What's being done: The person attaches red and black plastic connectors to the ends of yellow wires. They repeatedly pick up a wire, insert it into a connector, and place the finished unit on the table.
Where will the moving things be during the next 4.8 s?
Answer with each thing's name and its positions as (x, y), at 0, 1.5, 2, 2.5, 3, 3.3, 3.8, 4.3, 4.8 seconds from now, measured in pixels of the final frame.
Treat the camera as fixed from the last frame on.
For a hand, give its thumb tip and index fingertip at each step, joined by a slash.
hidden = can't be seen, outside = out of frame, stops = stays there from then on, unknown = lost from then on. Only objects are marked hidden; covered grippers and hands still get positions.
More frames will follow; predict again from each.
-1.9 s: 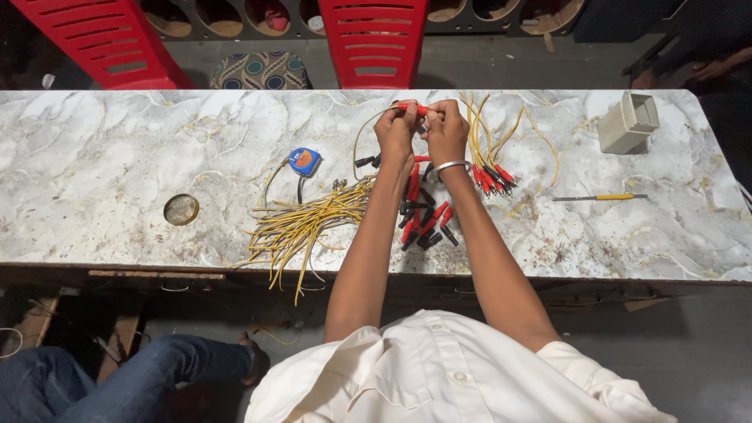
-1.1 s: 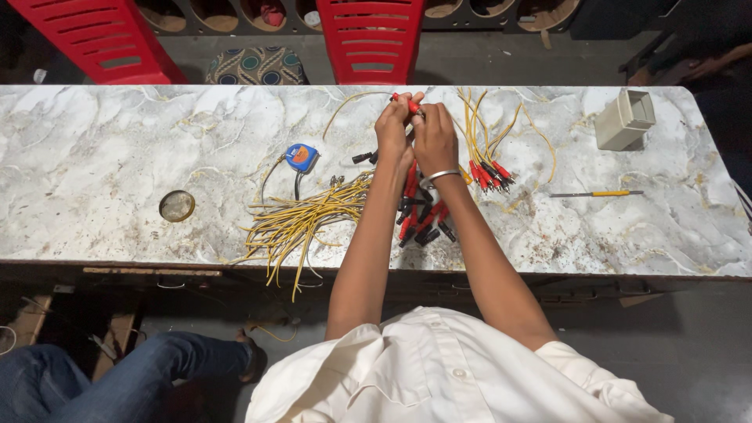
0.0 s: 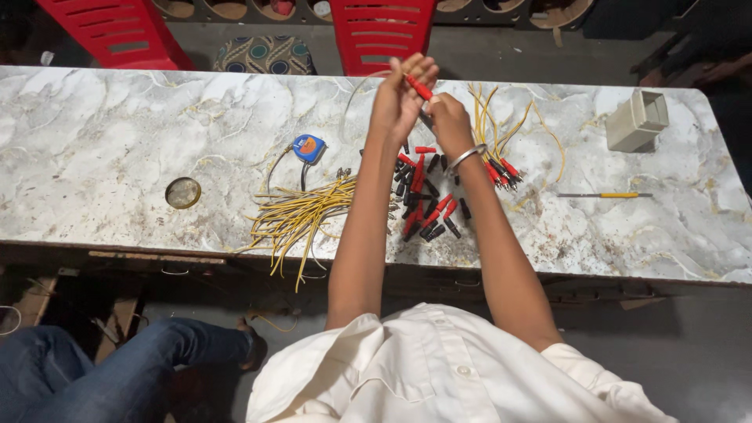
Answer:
yellow wire with red connector: (410, 80) (423, 74) (433, 67) (419, 67) (430, 74) (445, 60) (422, 58) (426, 74) (407, 87)
left hand: (396, 52)/(421, 52) (411, 30)/(419, 60) (432, 23)/(428, 59) (401, 28)/(421, 47) (414, 24)/(419, 53) (438, 11)/(438, 44) (403, 11)/(413, 37) (422, 19)/(418, 57) (398, 36)/(403, 62)
right hand: (431, 91)/(427, 106) (445, 100)/(449, 104) (456, 96)/(460, 112) (450, 97)/(446, 101) (454, 99)/(456, 106) (467, 92)/(461, 107) (453, 85)/(451, 96) (450, 102)/(442, 116) (425, 90)/(425, 103)

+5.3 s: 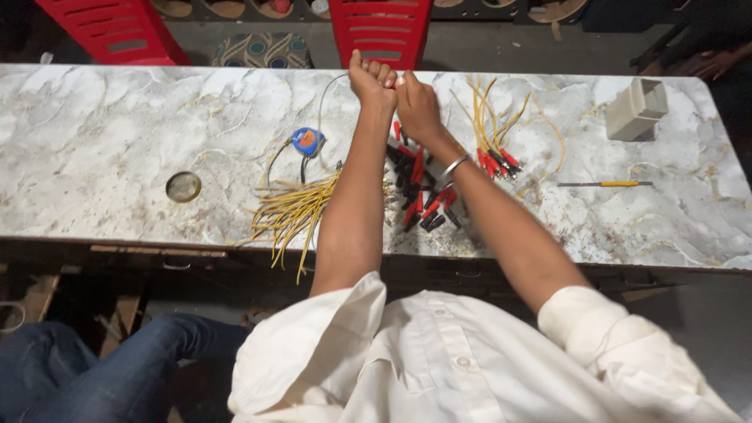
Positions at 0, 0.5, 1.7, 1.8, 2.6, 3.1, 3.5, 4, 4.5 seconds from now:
yellow wire with red connector: (376, 75) (391, 82) (375, 80) (377, 79) (403, 67) (403, 69) (397, 73) (402, 81) (393, 83)
left hand: (347, 33)/(362, 58) (354, 47)/(371, 78) (373, 43)/(367, 64) (368, 36)/(365, 59) (399, 47)/(418, 54) (399, 48)/(418, 58) (369, 25)/(389, 28) (338, 31)/(350, 19) (307, 35)/(316, 27)
right hand: (393, 64)/(395, 78) (427, 44)/(421, 75) (420, 51)/(408, 47) (403, 64)/(400, 60) (417, 58)/(411, 72) (411, 70)/(406, 85) (409, 77)/(407, 94) (422, 84)/(421, 104) (436, 95)/(437, 111)

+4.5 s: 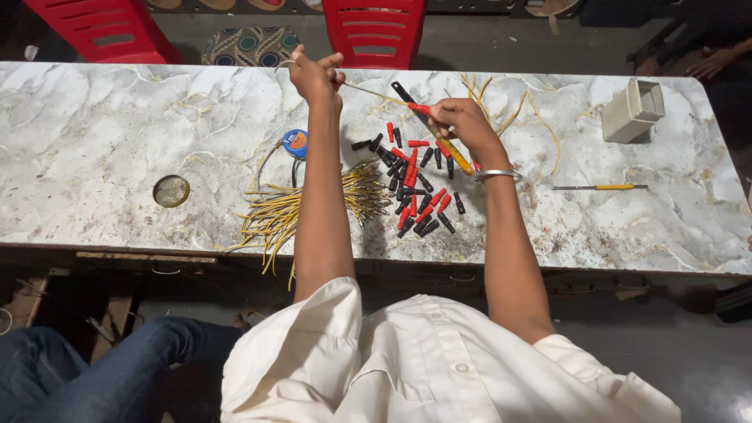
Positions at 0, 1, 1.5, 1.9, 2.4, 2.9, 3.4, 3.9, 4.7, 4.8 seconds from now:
yellow wire with red connector: (382, 96) (432, 102) (480, 132) (467, 130) (477, 129) (477, 129) (477, 129) (477, 129) hidden hidden
yellow wire with metal plug: hidden hidden hidden hidden hidden (353, 137) (399, 112) (393, 116) (442, 98) (445, 98)
black plastic connector sleeve: hidden hidden hidden hidden hidden (436, 124) (411, 101) (392, 65) (395, 93) (398, 92)
left hand: (291, 44)/(301, 34) (252, 19)/(266, 5) (279, 28)/(300, 27) (300, 61)/(311, 63) (370, 170)/(367, 163) (381, 103)/(379, 107) (416, 64)/(424, 65) (396, 20)/(408, 20) (410, 90)/(408, 85) (410, 96)/(413, 88)
right hand: (428, 108)/(429, 124) (457, 112)/(453, 115) (498, 153)/(503, 152) (465, 149)/(470, 144) (441, 166)/(449, 163) (427, 127)/(435, 123) (401, 107)/(403, 109) (389, 140)/(386, 150) (459, 75)/(451, 78) (467, 75)/(459, 76)

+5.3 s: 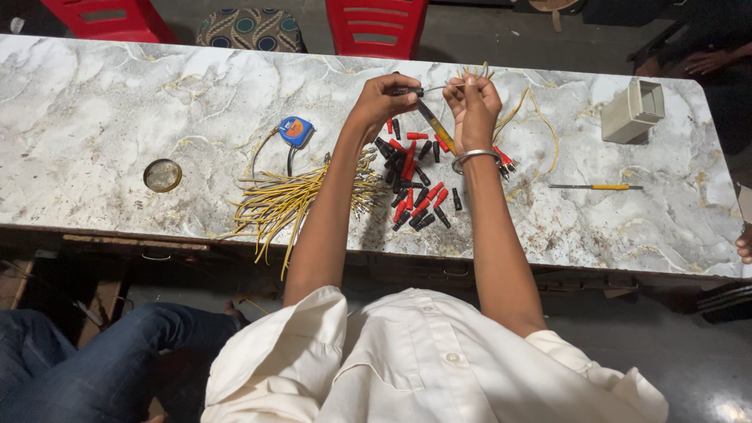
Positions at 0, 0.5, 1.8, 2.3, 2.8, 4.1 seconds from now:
yellow wire with metal plug: (455, 83) (455, 85) (453, 83) (416, 78) (392, 70) (394, 63)
black plastic connector sleeve: (411, 92) (427, 87) (420, 77) (402, 75) (412, 77) (419, 67)
left hand: (422, 93)/(424, 81) (433, 83)/(431, 81) (391, 41)/(412, 43) (355, 34)/(384, 37) (349, 36)/(377, 41) (416, 48)/(429, 60)
right hand: (469, 67)/(464, 70) (446, 75)/(439, 74) (433, 73)/(432, 63) (417, 71)/(416, 62) (426, 71)/(426, 64) (434, 70)/(435, 60)

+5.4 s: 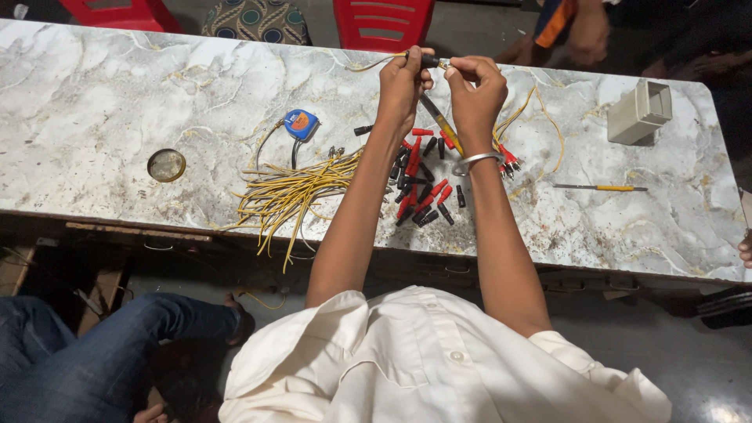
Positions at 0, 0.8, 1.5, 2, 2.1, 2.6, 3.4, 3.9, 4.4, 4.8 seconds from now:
yellow wire with metal plug: (401, 55) (391, 55) (387, 55) (363, 55) (355, 55) (364, 38) (363, 70) (343, 46) (369, 109) (356, 97)
black plastic connector sleeve: (427, 60) (424, 60) (421, 63) (423, 65) (422, 64) (422, 67) (411, 72) (405, 80) (405, 107) (404, 104)
left hand: (417, 37)/(436, 45) (410, 37)/(431, 44) (410, 41)/(429, 48) (413, 42)/(432, 47) (413, 42)/(431, 47) (409, 43)/(429, 50) (398, 48)/(419, 53) (394, 58)/(415, 62) (399, 87)/(408, 86) (399, 84)/(406, 83)
right hand: (450, 68)/(453, 58) (440, 75)/(444, 58) (435, 71)/(438, 68) (440, 64)/(439, 77) (437, 68)/(438, 76) (433, 75)/(436, 77) (421, 60)/(416, 86) (414, 71)/(417, 86) (408, 98)/(411, 100) (407, 87)/(402, 106)

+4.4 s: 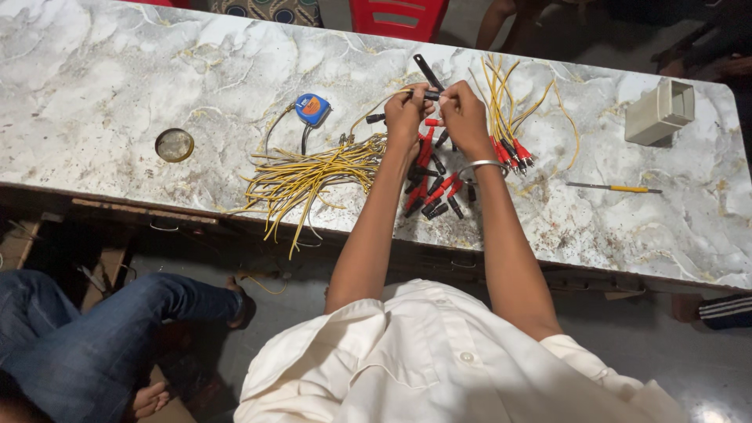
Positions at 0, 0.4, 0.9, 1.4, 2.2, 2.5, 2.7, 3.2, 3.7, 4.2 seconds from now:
yellow wire with metal plug: (391, 95) (378, 83) (385, 66) (383, 73) (389, 68) (419, 66) (432, 66) (426, 53) (414, 35) (397, 8)
black plastic connector sleeve: (429, 95) (428, 92) (423, 87) (427, 91) (435, 85) (451, 78) (459, 77) (459, 67) (442, 41) (445, 10)
left hand: (424, 74)/(432, 73) (423, 71)/(430, 70) (416, 62)/(425, 65) (420, 65)/(429, 67) (430, 59)/(440, 63) (443, 54)/(454, 58) (451, 48)/(460, 59) (457, 39)/(467, 43) (437, 7)/(447, 5) outside
right hand: (434, 85)/(437, 87) (433, 74)/(426, 94) (431, 73)/(427, 92) (434, 82)/(430, 97) (442, 74)/(443, 92) (462, 66)/(456, 76) (472, 68)/(475, 67) (473, 50)/(467, 66) (445, 11)/(448, 15) outside/(438, 10)

